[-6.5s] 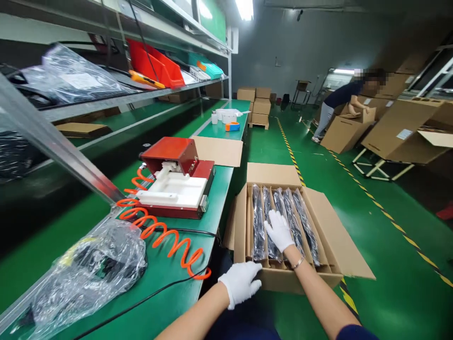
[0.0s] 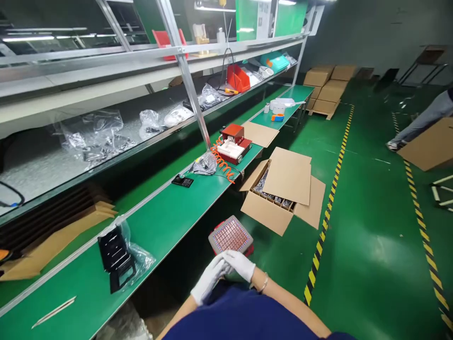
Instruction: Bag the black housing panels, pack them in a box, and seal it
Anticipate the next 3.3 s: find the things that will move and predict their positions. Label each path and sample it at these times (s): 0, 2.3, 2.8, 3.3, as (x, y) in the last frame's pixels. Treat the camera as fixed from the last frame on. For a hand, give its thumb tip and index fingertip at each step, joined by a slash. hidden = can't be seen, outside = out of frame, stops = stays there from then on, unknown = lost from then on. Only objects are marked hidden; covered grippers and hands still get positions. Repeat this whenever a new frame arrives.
slotted cardboard divider: (57, 236) (86, 195) (67, 203) (87, 189)
left hand: (230, 259)/(230, 247) (98, 202)/(96, 197) (104, 207)/(102, 204) (133, 218)/(131, 209)
right hand: (225, 251)/(229, 258) (202, 230)/(206, 233) (146, 199)/(148, 196) (132, 205)/(148, 195)

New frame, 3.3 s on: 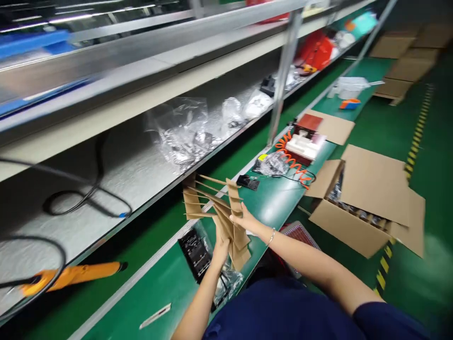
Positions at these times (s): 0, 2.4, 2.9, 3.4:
slotted cardboard divider: (218, 213) outside outside outside
left hand: (233, 233)/(220, 218) outside outside (429, 121)/(409, 117)
right hand: (230, 218)/(235, 203) outside outside (419, 118)/(405, 119)

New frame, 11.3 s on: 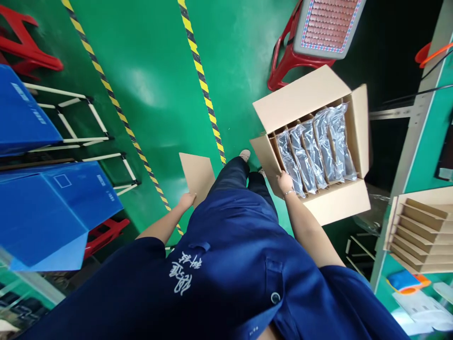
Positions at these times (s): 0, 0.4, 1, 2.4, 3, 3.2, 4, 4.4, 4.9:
open cardboard box of bagged panels: (315, 151) (310, 155) (313, 159) (324, 169) (312, 147) (311, 154) stops
flat cardboard sheet: (197, 177) (204, 163) (216, 153) outside (349, 204) (344, 205) (375, 193) (384, 192) (389, 197)
left hand: (200, 194)/(196, 197) (204, 188)/(200, 190) (210, 176)/(206, 178) (302, 144)/(286, 116) (273, 176)/(275, 176) (267, 168)/(271, 166) (278, 166)/(286, 158) (285, 162)/(285, 162) (297, 153)/(308, 146)
right hand: (278, 177)/(279, 175) (275, 186)/(276, 182) (249, 180)/(249, 176) (334, 172)/(335, 161) (351, 238)/(345, 236) (344, 238)/(340, 239) (365, 236)/(362, 233) (371, 236)/(368, 230) (372, 239)/(369, 235)

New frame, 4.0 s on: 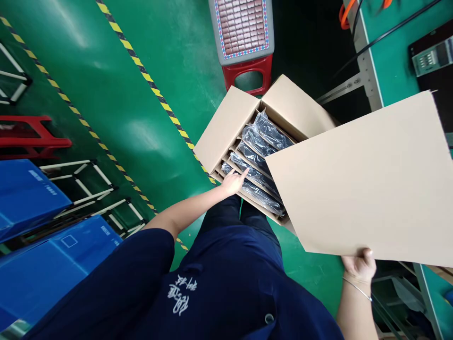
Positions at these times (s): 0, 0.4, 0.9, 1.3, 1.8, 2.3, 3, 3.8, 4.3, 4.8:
flat cardboard sheet: (365, 184) (374, 181) (385, 186) (394, 191) (386, 189) (369, 172) (369, 168) (364, 165) (340, 161) (336, 159)
left hand: (241, 180)/(248, 169) (246, 175)/(249, 174) (255, 162)/(266, 149) (267, 154)/(271, 155) (269, 151)/(277, 148) (225, 198)/(234, 191) (237, 192)/(242, 187) (236, 196)/(241, 190) stops
right hand: (366, 246)/(363, 241) (371, 247)/(369, 237) (377, 250)/(375, 242) (381, 254)/(377, 246) (373, 245)/(370, 240) (371, 240)/(370, 229) (377, 240)/(375, 226) (369, 236)/(364, 223) (339, 218)/(334, 211) (337, 212)/(332, 208)

